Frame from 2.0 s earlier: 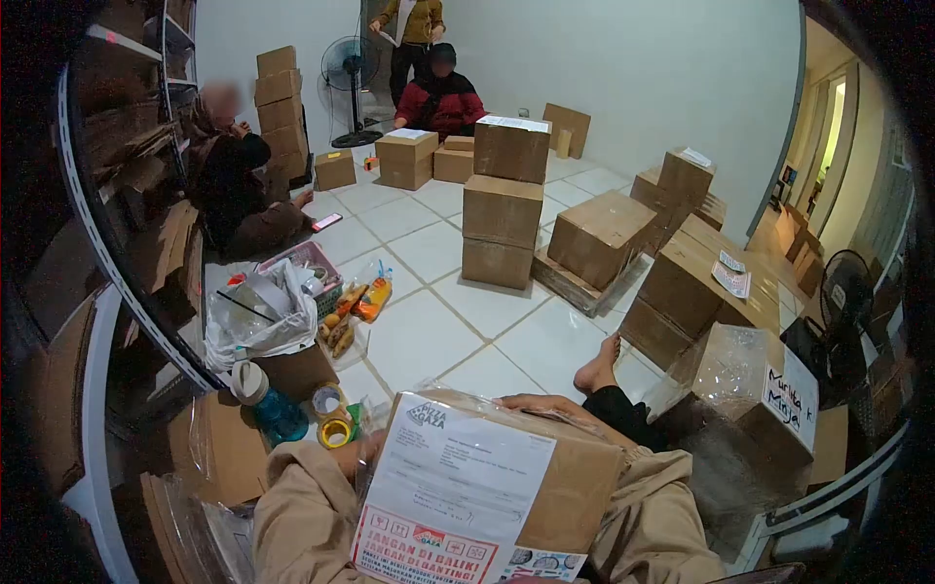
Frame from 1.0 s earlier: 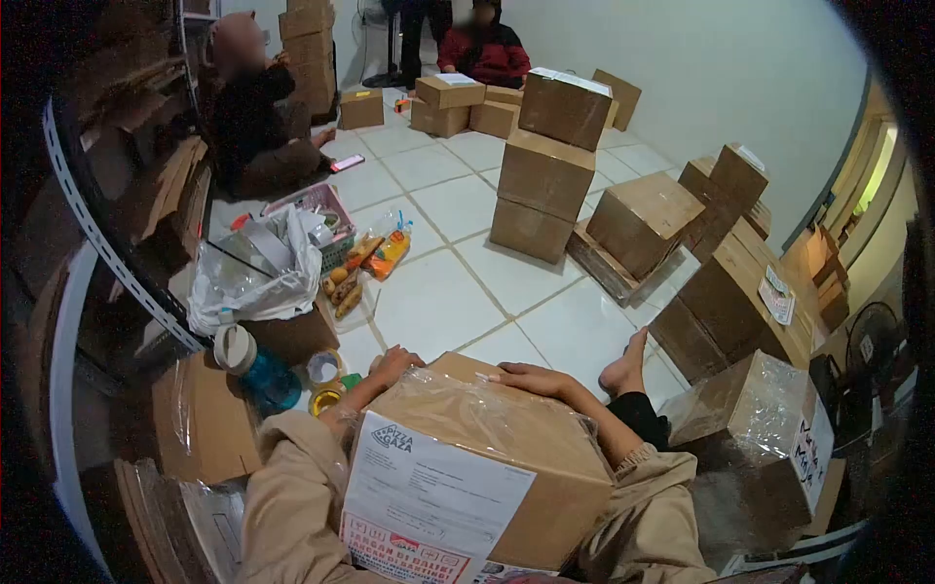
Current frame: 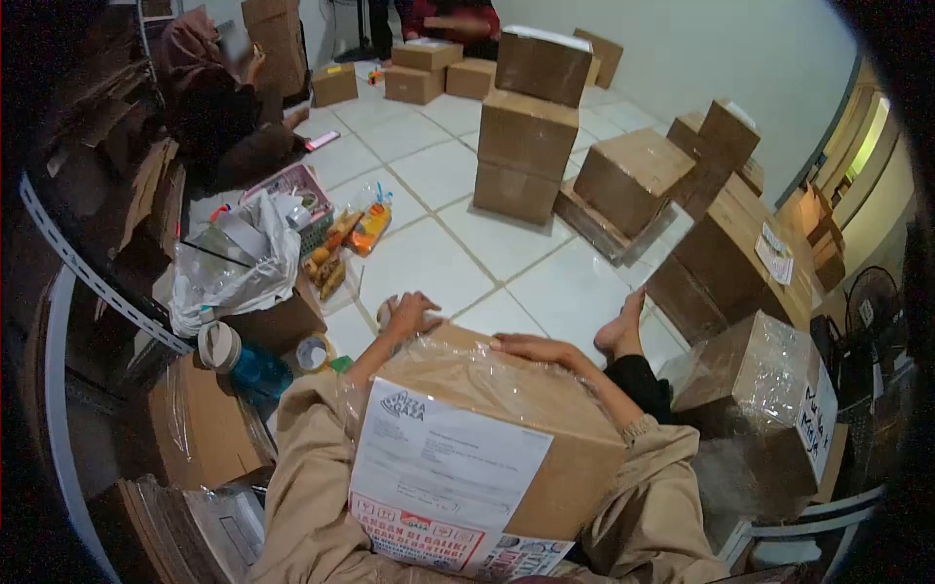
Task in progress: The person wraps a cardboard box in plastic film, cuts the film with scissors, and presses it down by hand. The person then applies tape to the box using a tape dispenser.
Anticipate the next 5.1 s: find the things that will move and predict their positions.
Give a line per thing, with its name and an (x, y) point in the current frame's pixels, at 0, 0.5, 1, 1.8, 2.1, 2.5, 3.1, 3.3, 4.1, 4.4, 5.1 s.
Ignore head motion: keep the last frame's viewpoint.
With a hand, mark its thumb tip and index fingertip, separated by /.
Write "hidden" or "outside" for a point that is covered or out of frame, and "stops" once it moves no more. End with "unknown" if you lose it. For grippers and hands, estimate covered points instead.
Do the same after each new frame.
cardboard box with shipping label and red warning sticker: (482, 445) (492, 433) (500, 402) (503, 351) (502, 353) (499, 354) stops
roll of clear plastic film: (389, 312) (454, 323) (503, 309) hidden hidden hidden hidden hidden (605, 364) (607, 355) (612, 335)
left hand: (438, 328)/(436, 313) (438, 325)/(439, 306) (467, 288)/(456, 281) (442, 232)/(461, 240) (436, 232)/(465, 257) (451, 287)/(457, 283) (438, 302)/(444, 297) (430, 311)/(437, 305) (413, 331)/(416, 320) (396, 309)/(388, 298) (408, 298)/(401, 290)
right hand: (494, 345)/(491, 345) (644, 289)/(631, 293) (639, 285)/(621, 287) (650, 235)/(589, 233) (638, 274)/(609, 276) (647, 280)/(615, 287) (632, 282)/(611, 289) (629, 282)/(610, 288) (577, 340)/(565, 338) (590, 369)/(615, 360) (588, 353)/(616, 346)

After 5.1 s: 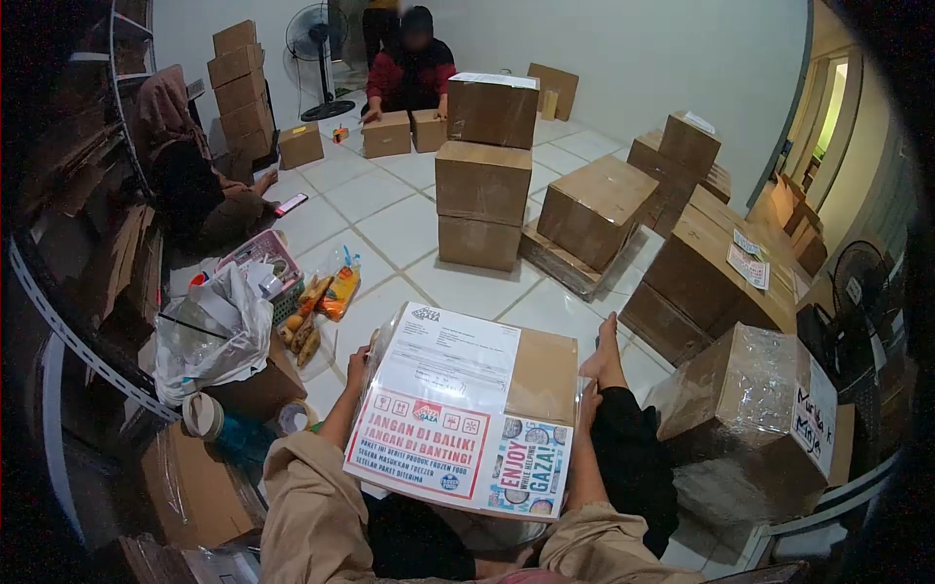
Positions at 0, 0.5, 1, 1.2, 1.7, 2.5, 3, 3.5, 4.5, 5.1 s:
cardboard box with shipping label and red warning sticker: (465, 412) (465, 412) (465, 412) (465, 412) (465, 412) (465, 412) (465, 412) (465, 412) (471, 437) (510, 342)
roll of clear plastic film: (588, 373) (590, 359) (500, 273) (508, 243) (461, 510) (448, 573) (445, 557) (447, 526) (451, 571) (475, 441)
left hand: (383, 359)/(375, 351) (379, 312)/(373, 319) (350, 222)/(348, 228) (316, 193)/(310, 199) (184, 404)/(194, 392) (226, 485)/(234, 497) (245, 479)/(249, 484) (290, 440)/(299, 427) (406, 416)/(411, 399) (420, 394)/(424, 374)
right hand: (567, 393)/(595, 382) (613, 330)/(608, 331) (681, 277)/(672, 283) (724, 259)/(709, 261) (750, 494)/(743, 458) (660, 542)/(675, 517) (649, 530)/(667, 504) (590, 448)/(585, 437) (588, 323)/(620, 315) (601, 335)/(616, 330)

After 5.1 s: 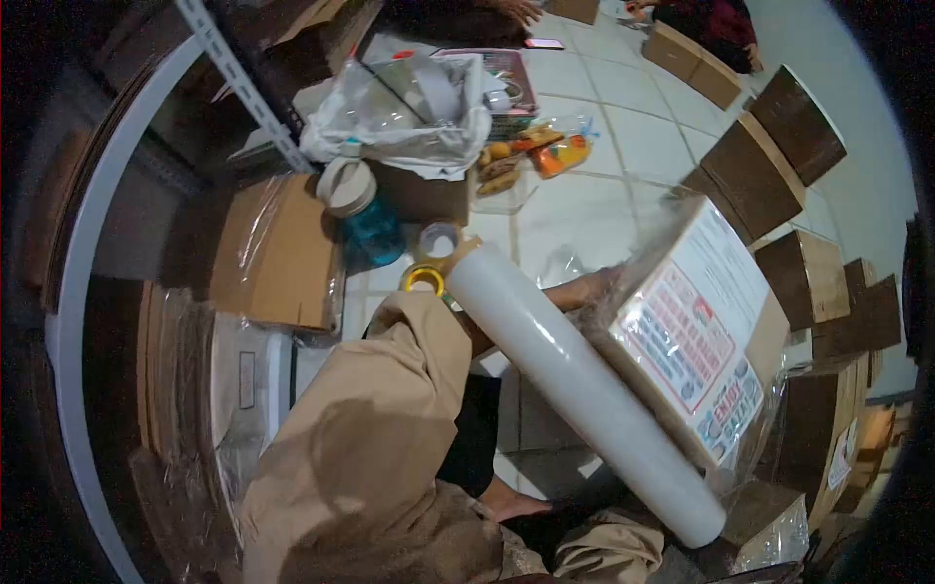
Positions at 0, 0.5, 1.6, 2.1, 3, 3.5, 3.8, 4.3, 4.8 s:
roll of clear plastic film: (584, 387) (623, 377) (631, 432) (612, 449) (585, 423) (573, 432) (569, 449) (552, 482) (547, 486)
black-handled scissors: hidden hidden hidden hidden (334, 371) (337, 362) (333, 366) (339, 302) (373, 334)
left hand: (585, 314)/(601, 298) (377, 304)/(383, 291) (352, 360)/(357, 346) (346, 379)/(347, 364) (347, 387)/(348, 369) (345, 373)/(340, 351) (333, 365)/(339, 360) (316, 345)/(326, 301) (341, 347)/(387, 330)
right hand: (736, 392)/(743, 397) (717, 546)/(722, 521) (593, 510)/(619, 491) (619, 478)/(624, 445) (609, 452)/(605, 421) (600, 458)/(586, 424) (584, 475)/(578, 433) (582, 512)/(569, 471) (576, 512)/(564, 477)

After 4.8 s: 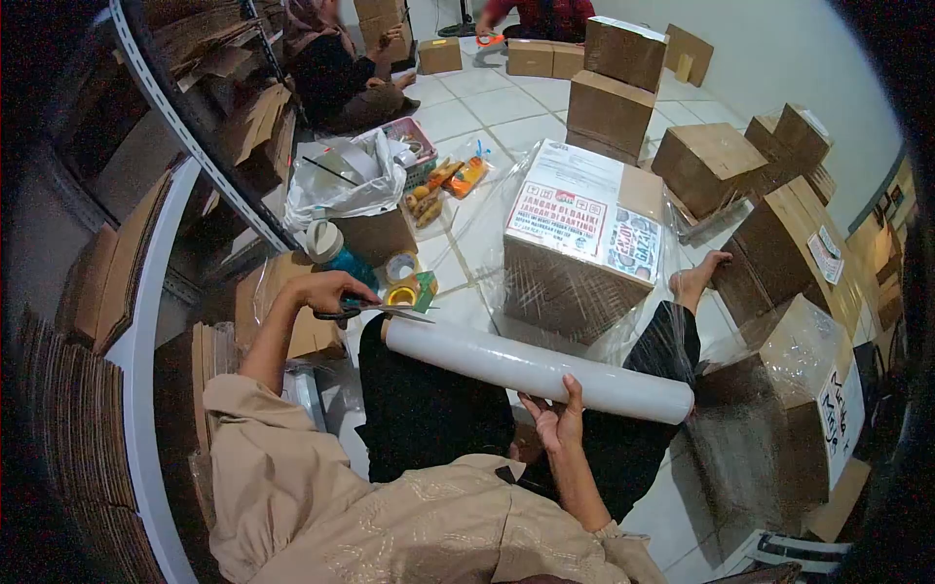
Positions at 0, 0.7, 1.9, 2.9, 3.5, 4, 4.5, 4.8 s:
roll of clear plastic film: (538, 374) (541, 370) (549, 371) (574, 385) (572, 400) (557, 414) (647, 479) (699, 557)
black-handled scissors: (368, 307) (400, 313) (484, 333) (614, 376) (639, 394) (651, 425) (540, 334) (360, 288)
left hand: (349, 322)/(376, 303) (376, 333)/(403, 307) (470, 355)/(491, 325) (593, 391)/(614, 361) (620, 414)/(634, 381) (622, 433)/(649, 415) (549, 345)/(560, 309) (379, 295)/(353, 272)
right hand: (569, 378)/(555, 372) (566, 376)/(554, 370) (566, 376)/(554, 369) (557, 386)/(554, 375) (552, 399)/(548, 386) (547, 416)/(547, 405) (639, 487)/(640, 468) (703, 456)/(725, 453)

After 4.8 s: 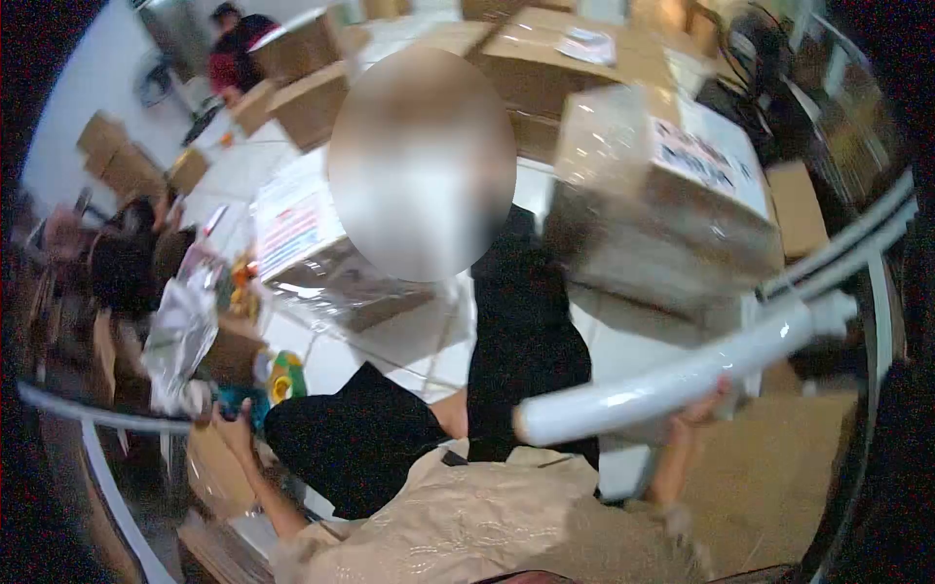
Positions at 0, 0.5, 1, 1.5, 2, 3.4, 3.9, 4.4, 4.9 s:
cardboard box with shipping label and red warning sticker: (336, 255) (336, 255) (336, 255) (336, 255) (336, 255) (336, 255) (314, 222) (283, 229) (294, 227)
roll of clear plastic film: (687, 383) (718, 425) (693, 432) hidden hidden hidden hidden hidden hidden
left hand: (248, 406)/(222, 404) (262, 428)/(270, 426) (379, 405)/(387, 407) (239, 392)/(252, 389) (302, 321)/(317, 324) (246, 298)/(247, 294) (284, 170)/(275, 172) (243, 225)/(234, 242) (237, 286)/(240, 289)
right hand: (598, 301)/(622, 279) (472, 163)/(496, 123) (465, 159)/(494, 129) (467, 317)/(443, 332) (444, 253)/(428, 267) (477, 233)/(482, 227) (310, 276)/(331, 226) (328, 204)/(343, 161) (366, 206)/(372, 182)

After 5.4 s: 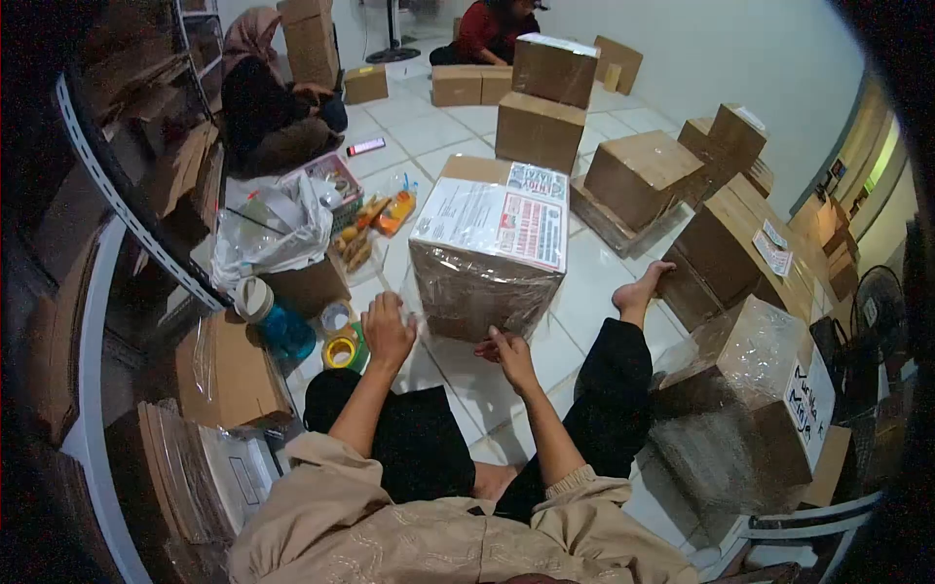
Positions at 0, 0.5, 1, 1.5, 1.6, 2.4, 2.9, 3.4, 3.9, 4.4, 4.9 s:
left hand: (411, 320)/(395, 305) (384, 333)/(379, 341) (392, 313)/(397, 317) (426, 297)/(452, 294) (421, 290)/(438, 286) (377, 306)/(388, 310) (457, 353)/(458, 342) (436, 351)/(435, 341) (402, 357)/(398, 356) (412, 392)/(411, 380) (425, 311)/(431, 306)
right hand: (494, 329)/(485, 339) (571, 320)/(543, 308) (580, 331)/(546, 310) (543, 307)/(517, 296) (545, 306)/(524, 294) (539, 359)/(528, 358) (489, 368)/(488, 366) (506, 375)/(508, 371) (522, 395)/(520, 379) (510, 404)/(507, 384) (541, 323)/(527, 308)

